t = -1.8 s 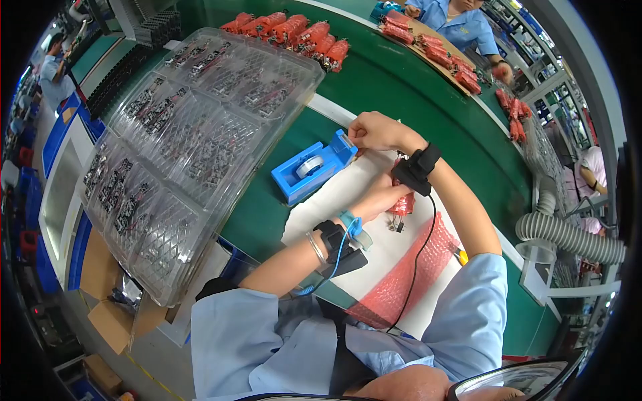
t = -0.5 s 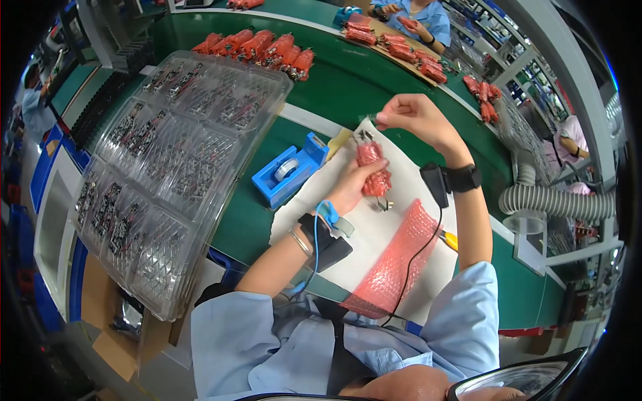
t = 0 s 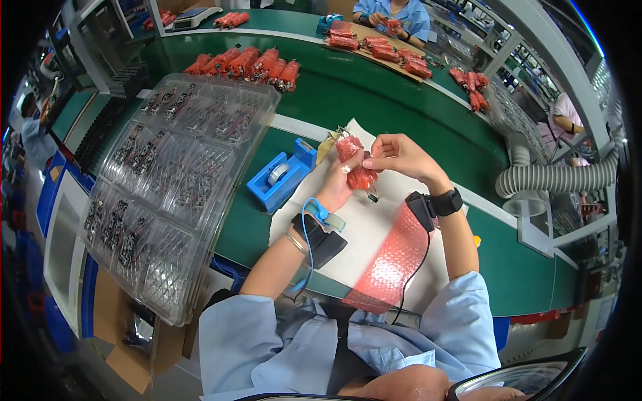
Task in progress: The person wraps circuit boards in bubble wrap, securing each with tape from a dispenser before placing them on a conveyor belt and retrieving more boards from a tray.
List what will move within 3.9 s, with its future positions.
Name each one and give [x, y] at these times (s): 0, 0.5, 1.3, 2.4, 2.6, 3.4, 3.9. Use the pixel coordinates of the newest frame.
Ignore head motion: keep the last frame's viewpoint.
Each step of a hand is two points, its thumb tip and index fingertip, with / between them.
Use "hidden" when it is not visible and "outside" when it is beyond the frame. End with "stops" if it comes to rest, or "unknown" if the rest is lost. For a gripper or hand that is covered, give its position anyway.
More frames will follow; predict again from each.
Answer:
red bubble-wrapped bundle of circuit boards: [356, 163] [356, 163] [353, 161] [355, 162] [355, 163] [366, 176] [366, 172]
left hand: [359, 151]/[362, 147] [356, 149]/[361, 146] [349, 148]/[356, 145] [343, 151]/[350, 140] [340, 151]/[345, 139] [364, 168]/[370, 152] [366, 164]/[368, 156]
right hand: [365, 164]/[375, 161] [362, 158]/[380, 154] [357, 158]/[373, 151] [367, 150]/[365, 155] [364, 153]/[362, 157] [364, 165]/[371, 159] [417, 231]/[419, 210]

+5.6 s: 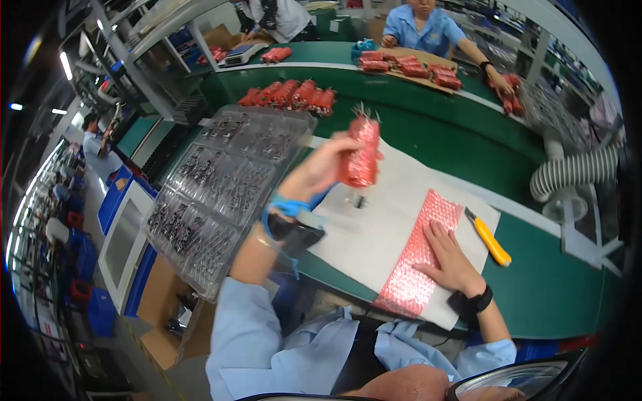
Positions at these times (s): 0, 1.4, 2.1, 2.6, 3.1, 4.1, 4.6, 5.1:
red bubble-wrapped bundle of circuit boards: [361, 152] [244, 97] [250, 96] stops
long red bubble wrap strip: [418, 256] hidden [419, 251] [424, 260] [401, 276] [397, 342] [473, 327] [524, 294]
left hand: [359, 134]/[368, 136] [249, 88]/[245, 83] [324, 345]/[350, 333] [366, 293]/[376, 270] [394, 282]/[375, 253] [367, 251]/[368, 245] [344, 288]/[355, 272] [342, 315]/[362, 291]

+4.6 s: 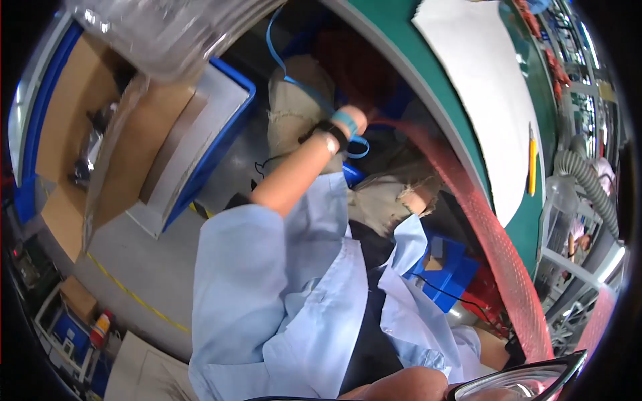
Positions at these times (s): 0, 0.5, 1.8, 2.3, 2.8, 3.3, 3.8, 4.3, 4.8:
long red bubble wrap strip: [497, 246] [546, 245] [490, 152] [500, 132] [497, 134] [499, 143] [499, 130] [500, 149] [500, 150]
pair of black circuit boards with wires: hidden hidden hidden outside hidden [484, 54] [489, 46] stops
black circuit board with wires: hidden hidden hidden hidden hidden hidden hidden outside [492, 59]
left hand: [357, 129]/[375, 115] [479, 178]/[516, 158] [442, 175]/[480, 163] outside outside [471, 68]/[476, 49] outside outside [485, 65]/[489, 52]

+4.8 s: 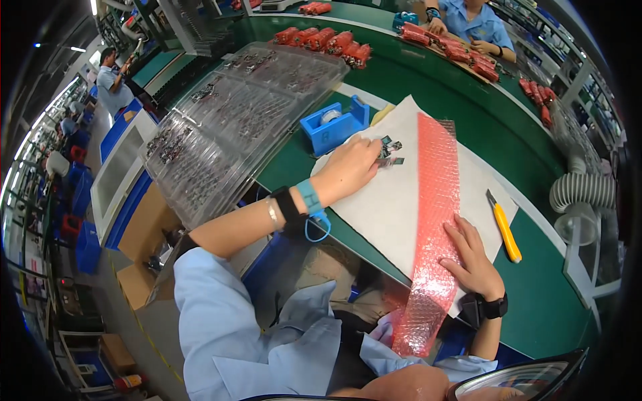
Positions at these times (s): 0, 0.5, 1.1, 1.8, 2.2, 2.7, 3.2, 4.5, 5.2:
long red bubble wrap strip: [436, 231] [436, 212] [438, 212] [438, 215] [440, 244] [440, 251] [430, 226] [418, 255] [418, 255]
black circuit board with wires: hidden [173, 148] [176, 154] [179, 126] [388, 150] [385, 119] [418, 129] [426, 235] [466, 223]
left hand: [379, 169]/[378, 155] [177, 132]/[173, 131] [183, 153]/[174, 144] [186, 124]/[183, 110] [383, 156]/[389, 142] [400, 108]/[405, 106] [430, 111]/[440, 110] [431, 236]/[437, 228] [449, 211]/[452, 197]
right hand: [443, 265]/[450, 227] [450, 261]/[449, 223] [454, 262]/[450, 222] [446, 264]/[452, 226] [443, 276]/[452, 240] [438, 291]/[447, 251] [434, 235]/[453, 201] [372, 351]/[374, 347] [472, 237]/[479, 216]

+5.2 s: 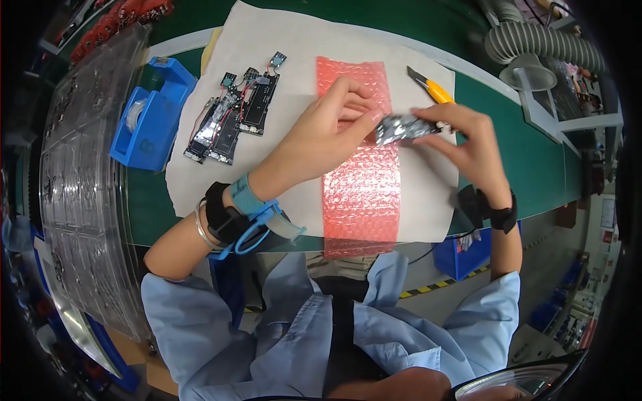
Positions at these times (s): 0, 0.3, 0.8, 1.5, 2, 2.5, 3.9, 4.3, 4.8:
long red bubble wrap strip: [359, 165] [366, 172] [383, 203] [384, 201] [388, 200] [384, 198] [325, 193] [306, 195] [341, 182]
black circuit board with wires: [405, 128] [402, 98] [360, 119] [351, 125] [350, 125] [347, 124] [353, 131] [347, 144] [334, 128]
left hand: [377, 126]/[370, 103] [358, 188]/[366, 151] [361, 212]/[361, 168] [356, 204]/[351, 160] [362, 206]/[354, 161] [358, 203]/[349, 158] [333, 140]/[328, 124] [322, 152]/[321, 135] [332, 198]/[321, 159]
right hand: [423, 145]/[421, 113] [423, 114]/[423, 85] [378, 134]/[367, 105] [390, 143]/[377, 116] [385, 132]/[369, 105] [367, 131]/[365, 108] [375, 134]/[377, 125] [371, 171]/[375, 159] [369, 139]/[372, 132]

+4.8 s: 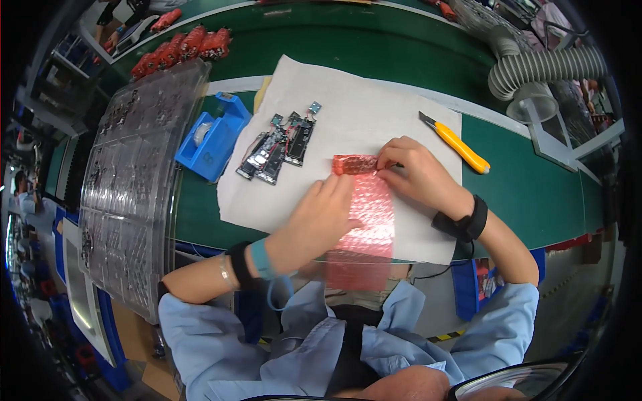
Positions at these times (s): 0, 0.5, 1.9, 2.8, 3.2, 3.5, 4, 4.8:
long red bubble wrap strip: [365, 221] [375, 210] [365, 223] [371, 217] [375, 217] [375, 218] [368, 216] [364, 214]
black circuit board with wires: [298, 140] [298, 140] [381, 147] [359, 149] [362, 147] [364, 150] [361, 150] [366, 152]
black circuit board with wires: [356, 164] [358, 150] hidden hidden hidden hidden hidden hidden
left hand: [353, 224]/[345, 190] [346, 193]/[353, 168] [366, 153]/[374, 136] [352, 132]/[351, 126] [356, 154]/[353, 140] [350, 167]/[355, 143] [345, 165]/[349, 137] [357, 156]/[355, 142]
right hand: [384, 174]/[387, 169] [379, 163]/[372, 152] [368, 194]/[367, 163] [381, 156]/[375, 142] [384, 158]/[376, 144] [389, 157]/[378, 144] [390, 154]/[375, 143] [389, 159]/[377, 146]

